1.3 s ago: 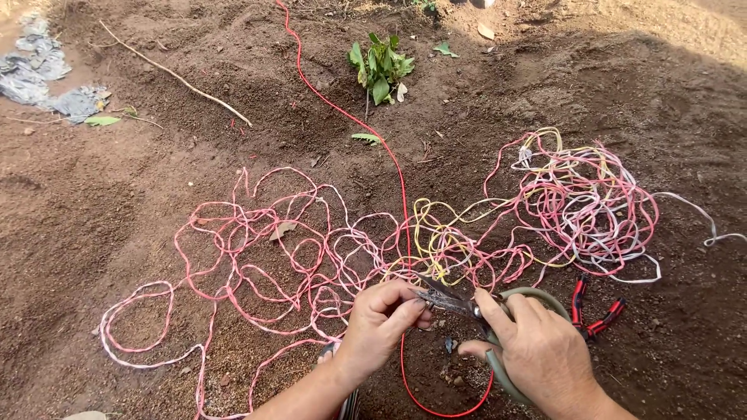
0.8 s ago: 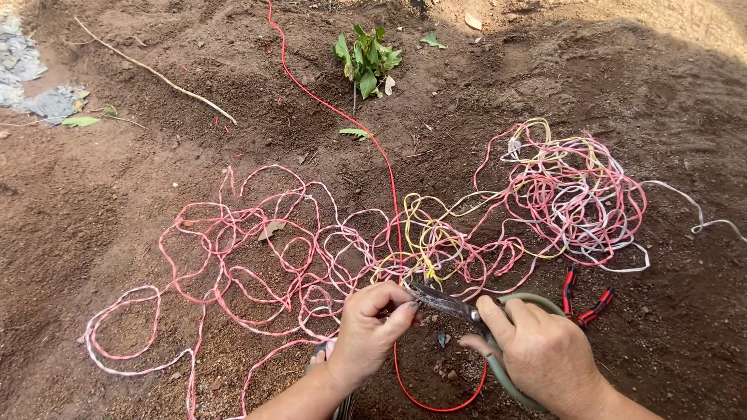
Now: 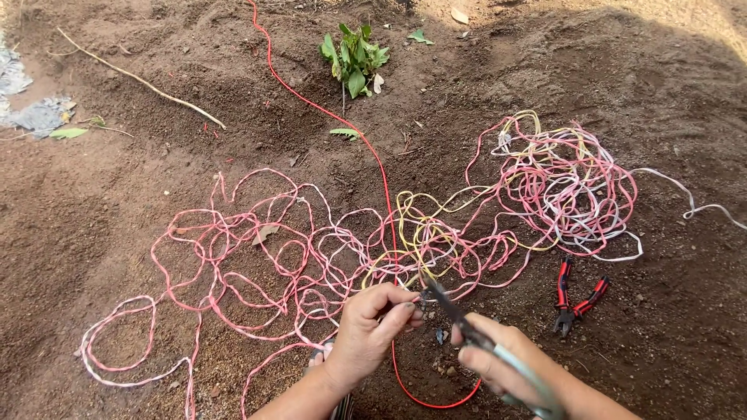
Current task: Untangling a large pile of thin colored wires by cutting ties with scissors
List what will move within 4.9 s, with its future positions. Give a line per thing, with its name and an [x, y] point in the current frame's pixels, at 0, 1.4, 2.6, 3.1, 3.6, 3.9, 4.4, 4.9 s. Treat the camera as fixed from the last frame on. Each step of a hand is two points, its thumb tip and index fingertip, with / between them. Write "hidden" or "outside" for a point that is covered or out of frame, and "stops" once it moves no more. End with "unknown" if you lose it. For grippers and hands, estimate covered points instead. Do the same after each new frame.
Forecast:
scissors with gray-green handles: [472, 334] [462, 319] [508, 345] [520, 352] [514, 355] [476, 336] [461, 336] [464, 350]
tangled pink, yellow and white wire: [418, 245] [415, 248] hidden hidden [456, 260] [438, 253] [417, 252] [414, 250]
right hand: [458, 350]/[454, 343] [449, 356]/[476, 309] [485, 329]/[498, 334] [497, 333]/[506, 341] [481, 385]/[492, 325] [466, 400]/[477, 313] [449, 382]/[469, 320] [451, 387]/[455, 340]

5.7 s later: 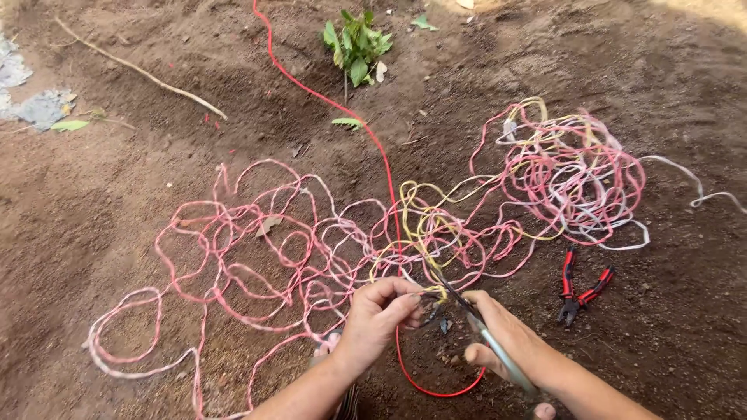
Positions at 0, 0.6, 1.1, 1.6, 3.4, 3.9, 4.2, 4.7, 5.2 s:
scissors with gray-green handles: [474, 318] [586, 316] [642, 328] [642, 328] [642, 328] [642, 328] [642, 328] [642, 328] [574, 316]
tangled pink, yellow and white wire: [425, 238] [451, 246] [446, 247] [460, 246] [489, 244] [522, 247] [521, 243] [464, 240] [443, 233]
left hand: [414, 302]/[421, 298] [406, 307]/[416, 304] [424, 320]/[425, 317] [419, 313]/[411, 289] unknown
right hand: [463, 353]/[458, 300] [590, 321]/[591, 309] [488, 320]/[480, 289] [464, 318]/[466, 318] [462, 323]/[454, 308] [484, 313]/[475, 309] [485, 307]/[486, 320] [566, 260]/[565, 237] [570, 341]/[598, 309]

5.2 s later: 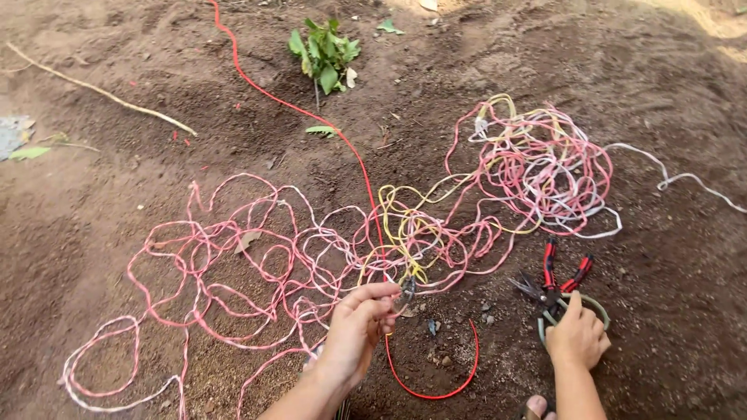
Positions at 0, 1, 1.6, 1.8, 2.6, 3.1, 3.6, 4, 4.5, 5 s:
scissors with gray-green handles: [553, 303] [408, 312] [398, 298] [395, 296] [398, 295] [399, 301] [412, 298] [507, 256] outside outside
tangled pink, yellow and white wire: [409, 236] [376, 252] [376, 242] [377, 241] [379, 242] [381, 243] [381, 239] [391, 246] [412, 246] [405, 249]
left hand: [388, 305]/[398, 289] [353, 289]/[358, 275] [354, 294]/[359, 279] [358, 294]/[364, 285] [356, 301]/[363, 284] [361, 297]/[357, 300] [369, 304]/[370, 300] [362, 313]/[368, 310] [386, 323]/[386, 310] [396, 322]/[390, 308]
right hand: [551, 328]/[576, 294] [390, 345]/[414, 292] [385, 314]/[408, 276] [399, 297]/[407, 268] [400, 301]/[401, 259] [402, 307]/[403, 265] [416, 303]/[417, 268] [531, 300]/[488, 221] outside outside

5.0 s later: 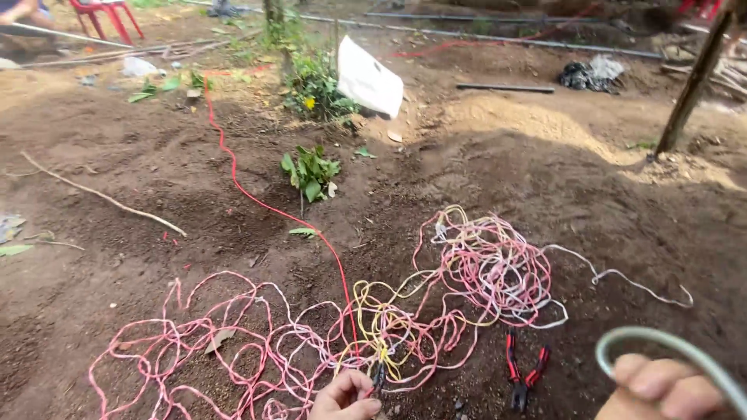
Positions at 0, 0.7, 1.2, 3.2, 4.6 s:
scissors with gray-green handles: [659, 344] [520, 367] [486, 360] stops
tangled pink, yellow and white wire: [383, 329] [370, 321] [359, 322] [379, 325] [367, 326]
left hand: [377, 405]/[371, 390] [353, 391]/[363, 386] [362, 408]/[369, 403] outside [351, 410]/[361, 407]
right hand: [703, 396]/[671, 398] [514, 382]/[532, 362] [408, 378]/[386, 358] outside [397, 393]/[393, 394]

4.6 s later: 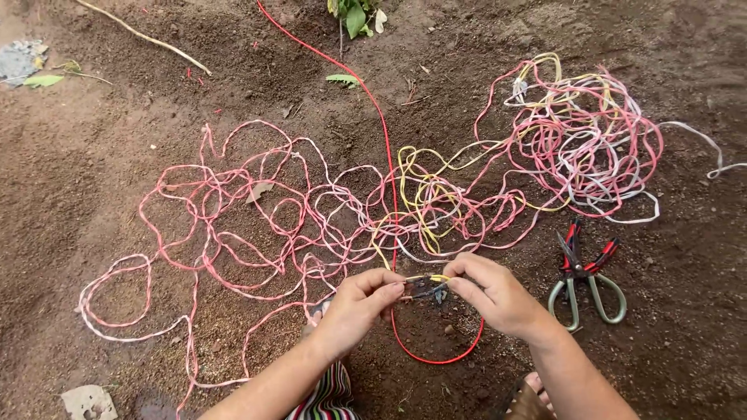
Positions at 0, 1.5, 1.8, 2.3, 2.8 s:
scissors with gray-green handles: [580, 273] [580, 273] [580, 273] [592, 279] [500, 247]
left hand: [399, 291]/[409, 289] [411, 304]/[415, 302] [389, 276]/[394, 282] [384, 269]/[405, 268] [377, 281]/[389, 268]
right hand: [453, 284]/[448, 284] [457, 276]/[444, 278] [551, 245]/[563, 235] [572, 302]/[605, 294] [529, 272]/[483, 253]

